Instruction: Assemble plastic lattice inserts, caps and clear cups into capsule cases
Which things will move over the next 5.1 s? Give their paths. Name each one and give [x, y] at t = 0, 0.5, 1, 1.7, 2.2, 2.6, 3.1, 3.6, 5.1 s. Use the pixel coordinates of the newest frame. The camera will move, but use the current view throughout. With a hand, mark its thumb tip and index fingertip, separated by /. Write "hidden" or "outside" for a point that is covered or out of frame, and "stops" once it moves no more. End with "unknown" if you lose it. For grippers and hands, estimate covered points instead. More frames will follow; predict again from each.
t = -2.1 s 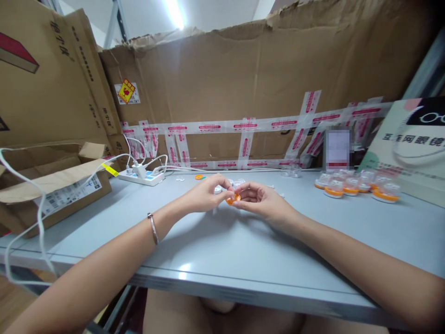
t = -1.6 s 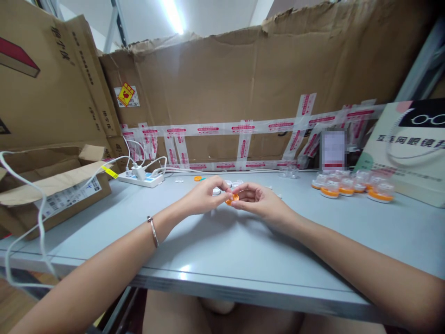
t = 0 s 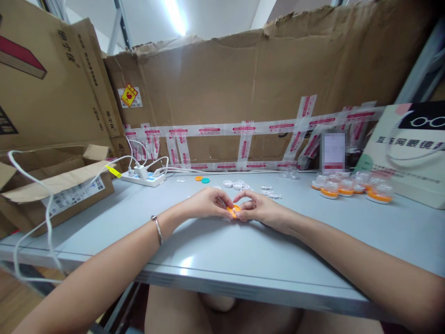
orange round cap: [234, 212] [234, 210] [233, 212] [231, 214] [231, 212] [232, 210] [231, 211] [230, 210] [223, 195]
left hand: [235, 219]/[234, 211] [236, 211]/[238, 212] [233, 214]/[234, 215] [231, 212]/[232, 209] [230, 215]/[231, 212] [229, 211]/[233, 212] [228, 213]/[234, 216] [208, 192]/[212, 193] [195, 197]/[197, 197]
right hand: [232, 217]/[236, 204] [232, 216]/[235, 203] [231, 220]/[233, 210] [232, 219]/[232, 210] [234, 216]/[233, 207] [233, 213]/[233, 212] [233, 214]/[233, 217] [231, 213]/[233, 206] [226, 200]/[217, 195]

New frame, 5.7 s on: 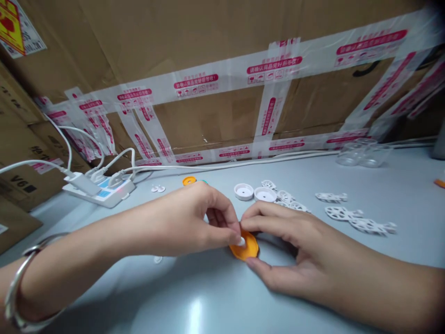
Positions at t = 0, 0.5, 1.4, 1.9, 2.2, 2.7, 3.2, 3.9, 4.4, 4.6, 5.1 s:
orange round cap: [245, 246] [245, 248] [245, 250] [247, 250] [243, 249] [238, 249] [233, 247] [242, 244] stops
small white gear: [241, 241] [238, 244] [238, 247] [240, 247] [236, 246] [231, 247] [226, 246] [230, 242] [233, 240] stops
small white gear: hidden hidden hidden hidden hidden [169, 237] [195, 231] [254, 218] [248, 243] stops
left hand: [236, 239]/[238, 251] [234, 246]/[229, 251] [235, 245]/[234, 253] [238, 249]/[236, 246] [211, 230]/[213, 233] [156, 249]/[164, 246] [180, 238]/[186, 249] [244, 226]/[254, 231] [245, 259]/[245, 239] [243, 256]/[245, 239] [245, 259]/[245, 240]
right hand: [250, 256]/[236, 253] [251, 256]/[239, 252] [251, 257]/[242, 244] [252, 257]/[243, 244] [249, 254]/[242, 243] [251, 256]/[239, 253] [246, 242]/[236, 228] [251, 225]/[247, 224] [257, 246]/[244, 246] [258, 246]/[242, 245] [264, 247]/[244, 242]

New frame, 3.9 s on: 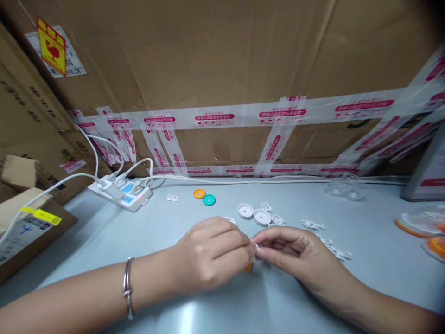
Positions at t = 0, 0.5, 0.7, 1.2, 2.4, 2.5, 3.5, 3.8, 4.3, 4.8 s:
orange round cap: [248, 266] [241, 257] [242, 257] [243, 257] [245, 259] [246, 253] [244, 252] [247, 241] [251, 238] [253, 245]
white round cap: [230, 221] [230, 221] [230, 221] [230, 221] [230, 221] [230, 221] [229, 226] [227, 224] [230, 227] [234, 234]
small white gear: [236, 256] [237, 254] [237, 254] [238, 254] [239, 257] [239, 253] [239, 251] [242, 241] [246, 237] hidden
small white gear: [256, 248] [248, 256] [249, 256] [248, 258] [251, 260] [251, 254] [250, 251] [252, 241] [255, 238] [256, 244]
left hand: [250, 256]/[256, 258] [245, 269]/[247, 254] [244, 266]/[246, 254] [245, 268]/[246, 254] [247, 280]/[240, 251] [231, 243]/[231, 229] [233, 240]/[236, 231] [231, 235]/[239, 216] [236, 234]/[245, 222] [237, 244]/[249, 229]
right hand: [253, 251]/[250, 248] [254, 259]/[245, 259] [255, 260]/[244, 257] [259, 261]/[246, 257] [245, 277]/[241, 250] [245, 269]/[239, 245] [244, 263]/[233, 239] [245, 250]/[238, 229] [249, 246]/[240, 226] [251, 253]/[236, 229]

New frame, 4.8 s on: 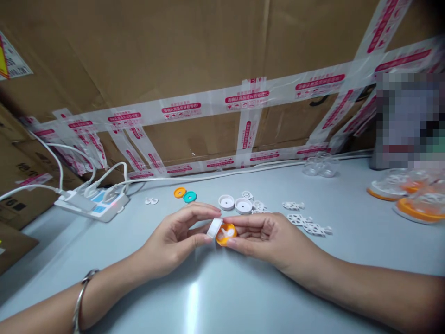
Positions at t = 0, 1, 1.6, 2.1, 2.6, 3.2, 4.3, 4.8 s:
orange round cap: [227, 235] [228, 238] [229, 243] [229, 247] [231, 250] [230, 247] hidden hidden
white round cap: [215, 229] [219, 235] [220, 242] [221, 247] [222, 249] [221, 246] [219, 261] [227, 265]
left hand: [212, 237]/[221, 218] [213, 244]/[226, 231] [211, 252]/[227, 233] [213, 256]/[230, 238] [222, 268]/[232, 242] [226, 264]/[223, 240] [216, 277]/[225, 260] [226, 280]/[233, 241]
right hand: [223, 243]/[211, 221] [223, 248]/[216, 229] [222, 251]/[230, 238] [224, 259]/[228, 245] [227, 261]/[228, 253] [221, 253]/[224, 244] [242, 210]/[245, 208] [289, 208]/[286, 204]

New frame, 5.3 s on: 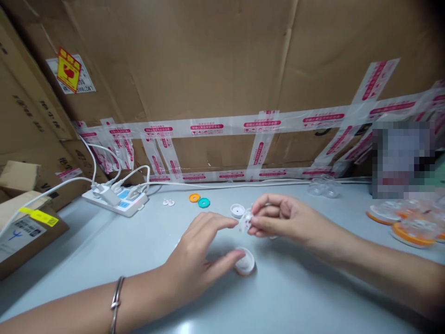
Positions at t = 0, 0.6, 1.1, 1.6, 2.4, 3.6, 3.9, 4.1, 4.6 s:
white lattice insert with stem: [245, 222] [231, 223] [231, 224] [234, 233] [236, 242] [237, 250] [238, 252] [239, 254] [242, 244]
white lattice basket piece: [257, 206] [257, 206] [256, 204] [248, 217] [237, 239] [239, 245] [239, 249] [240, 250] [244, 242]
left hand: [239, 250]/[240, 229] [225, 230]/[227, 227] [226, 232]/[229, 228] [228, 238]/[229, 239] [233, 248]/[230, 250] [233, 253]/[230, 255] [235, 257]/[233, 259] [236, 257]/[234, 259] [232, 250]/[235, 248]
right hand: [249, 217]/[256, 213] [253, 197]/[254, 198] [252, 199]/[254, 201] [246, 223]/[247, 216] [243, 250]/[238, 244] [252, 258]/[240, 257] [257, 264]/[238, 258] [259, 263]/[234, 261] [257, 244]/[239, 233]

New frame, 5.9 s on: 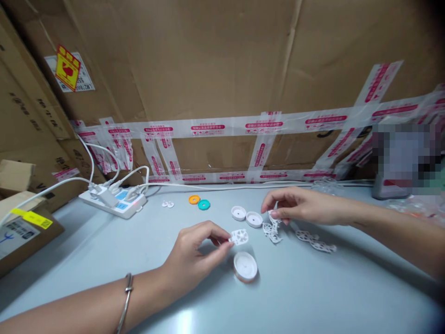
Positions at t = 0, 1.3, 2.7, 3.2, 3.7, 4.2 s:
white lattice insert with stem: [239, 238] [240, 243] [237, 246] [238, 247] [238, 248] [253, 243]
white lattice basket piece: [241, 237] [241, 245] [239, 248] [239, 248] [240, 250] [256, 244]
white lattice basket piece: [274, 217] [240, 237] [238, 242] [239, 244] [239, 244] [256, 241]
left hand: [228, 244]/[231, 245] [231, 249]/[233, 249] [233, 247]/[232, 253] [233, 248]/[233, 253] [235, 251]/[236, 255] [244, 268]/[237, 240]
right hand: [267, 215]/[266, 217] [246, 243]/[244, 235] [256, 261]/[238, 254] [259, 262]/[237, 253] [262, 264]/[236, 255] [263, 246]/[243, 237]

